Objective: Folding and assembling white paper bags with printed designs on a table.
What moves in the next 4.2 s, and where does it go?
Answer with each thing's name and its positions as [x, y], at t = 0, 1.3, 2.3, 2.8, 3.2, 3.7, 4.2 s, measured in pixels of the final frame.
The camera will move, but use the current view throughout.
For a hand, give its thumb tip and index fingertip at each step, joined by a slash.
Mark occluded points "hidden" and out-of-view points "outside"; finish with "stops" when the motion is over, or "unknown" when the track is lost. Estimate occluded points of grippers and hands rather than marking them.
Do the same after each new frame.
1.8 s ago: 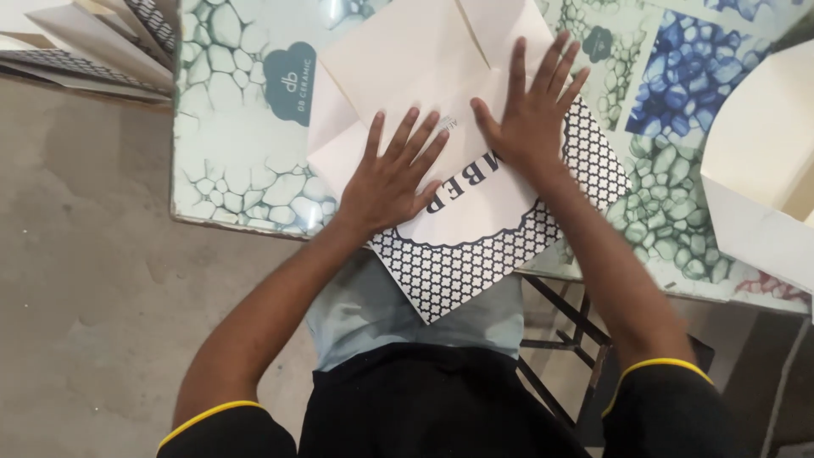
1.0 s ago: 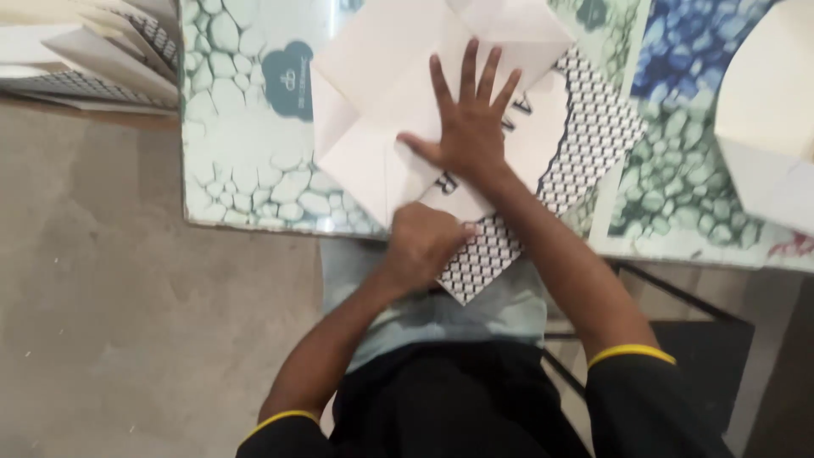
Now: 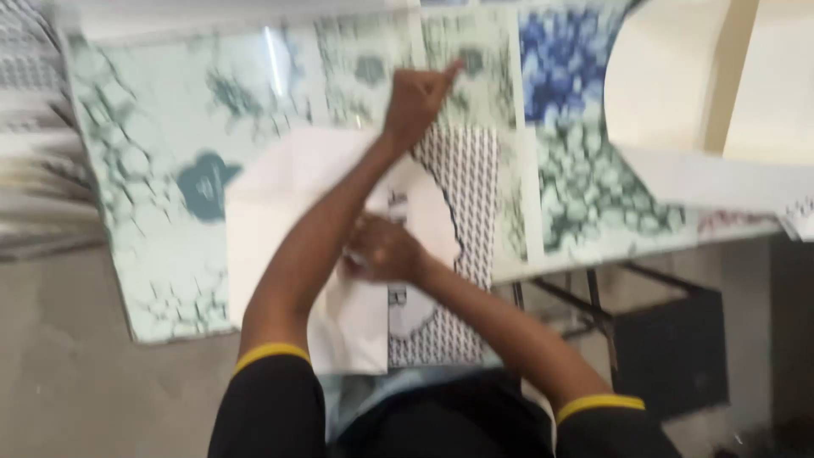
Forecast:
white paper bag with black lattice print: [369, 248] [402, 181] [396, 231] [406, 224] [407, 224] [418, 224] [440, 210]
left hand: [453, 60]/[423, 100] [247, 247]/[270, 291] [402, 49]/[391, 90] [296, 34]/[315, 86] [242, 116]/[254, 146] [330, 327]/[301, 306] [374, 267]/[320, 235]
right hand: [346, 255]/[334, 235] [337, 230]/[351, 138] [378, 179]/[374, 162] [367, 181]/[362, 133] [368, 176]/[360, 133] [372, 170]/[348, 141] [359, 141]/[360, 115]

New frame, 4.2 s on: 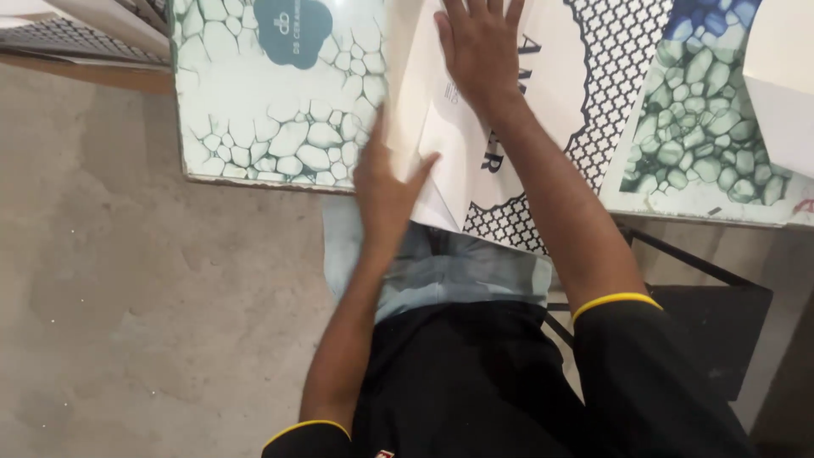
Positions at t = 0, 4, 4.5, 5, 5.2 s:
left hand: [432, 161]/[381, 113] [436, 188]/[443, 172] [457, 186]/[457, 138] stops
right hand: [439, 18]/outside [441, 14]/outside outside [453, 6]/outside [452, 12]/outside

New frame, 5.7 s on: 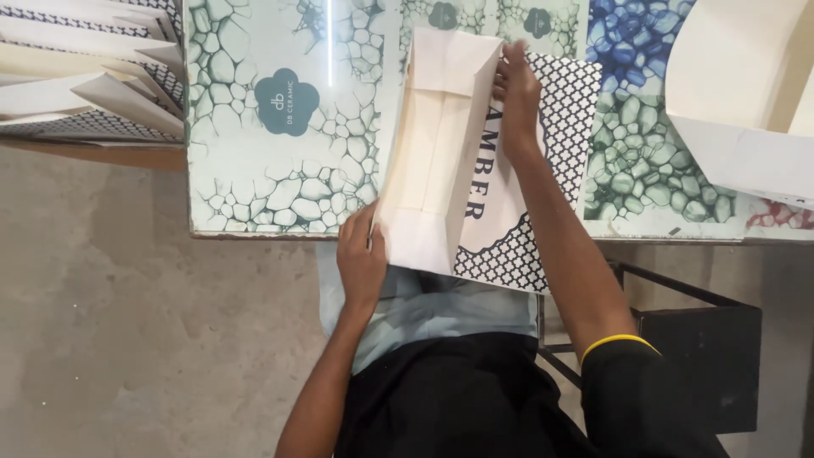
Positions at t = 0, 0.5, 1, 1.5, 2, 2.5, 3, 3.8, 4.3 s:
white paper bag with black lattice print: [483, 165] [464, 201] [479, 210] [479, 161] [537, 198] outside [642, 370] [599, 371] hidden
white paper bag with black lattice print: [753, 95] [753, 95] [753, 95] [753, 95] [753, 95] [753, 95] outside [776, 207] [640, 198]
left hand: [375, 226]/[372, 203] [374, 276]/[367, 261] [403, 276]/[398, 269] [409, 242]/[401, 235] [430, 287]/[420, 271] [699, 241]/[720, 176] [715, 195]/[769, 125] [620, 267]/[588, 256] [566, 286]/[580, 257]
right hand: [513, 51]/[515, 44] [490, 77]/[486, 90] [495, 85]/[498, 101] [581, 261]/[586, 247] [558, 282]/[563, 268] outside [649, 457]/[629, 432] [625, 375]/[617, 357] [641, 343]/[625, 301]

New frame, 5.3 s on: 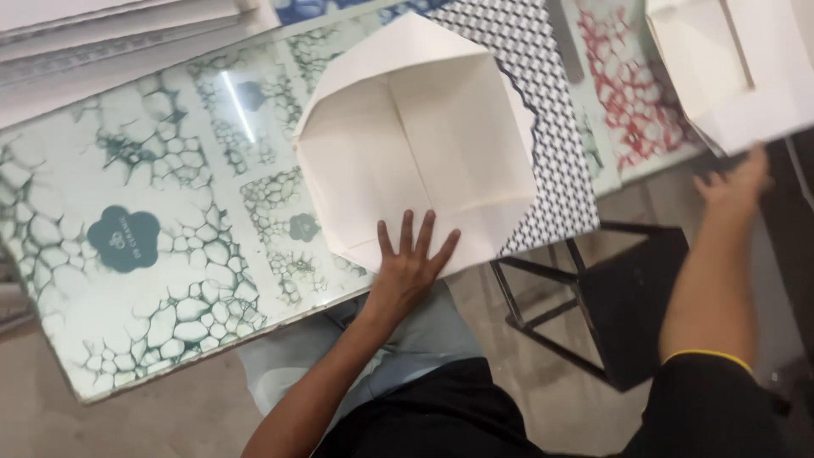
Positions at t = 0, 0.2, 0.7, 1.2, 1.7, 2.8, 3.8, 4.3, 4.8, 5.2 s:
white paper bag with black lattice print: [744, 64] [734, 46] [762, 13] [764, 14] [773, 8] outside [449, 135] [452, 142] [441, 156] [432, 160]
left hand: [419, 257]/[456, 230] [431, 262]/[456, 230] [431, 261]/[453, 228] [426, 256]/[451, 224] [425, 253]/[450, 218] [424, 254]/[451, 221] [434, 241]/[414, 208] [372, 202]/[279, 189] [371, 215]/[291, 195] [354, 211]/[294, 189]
right hand: [762, 140]/[745, 162] [770, 116]/[748, 132] [794, 99]/[774, 109] [795, 110]/[786, 106] [796, 84]/[774, 103] outside/[787, 222] [487, 229]/[476, 209] [466, 233]/[460, 218] [533, 173]/[618, 82] [540, 154]/[580, 96]

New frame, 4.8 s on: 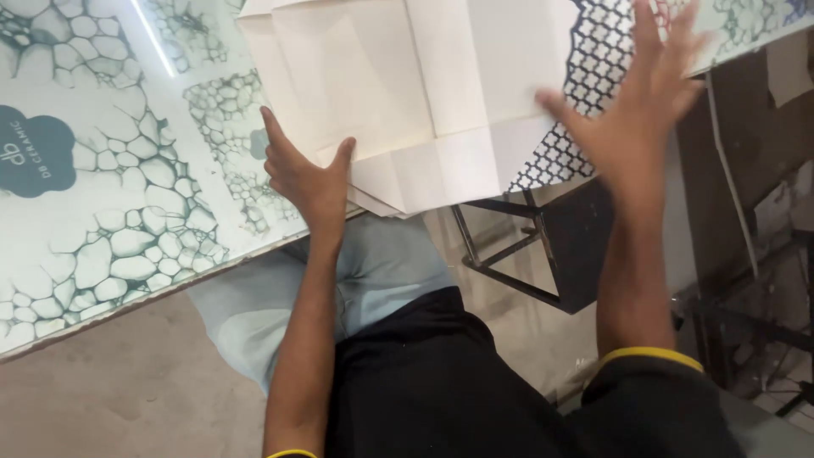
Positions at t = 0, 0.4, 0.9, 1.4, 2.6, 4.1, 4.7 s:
white paper bag with black lattice print: [439, 83] [427, 87] [421, 89] [370, 108] [375, 75] [367, 98] [627, 49]
left hand: [351, 147]/[259, 112] [336, 139]/[264, 103] [338, 123]/[303, 98] [286, 180]/[276, 158] [195, 144]/[154, 130] [280, 188]/[250, 170] [275, 182]/[298, 179]
right hand: [540, 106]/[644, 10] [535, 92]/[574, 38] [530, 86]/[571, 54] [462, 132]/[477, 93] [444, 110]/[455, 89] [425, 193]/[415, 181] [656, 127]/[655, 115]

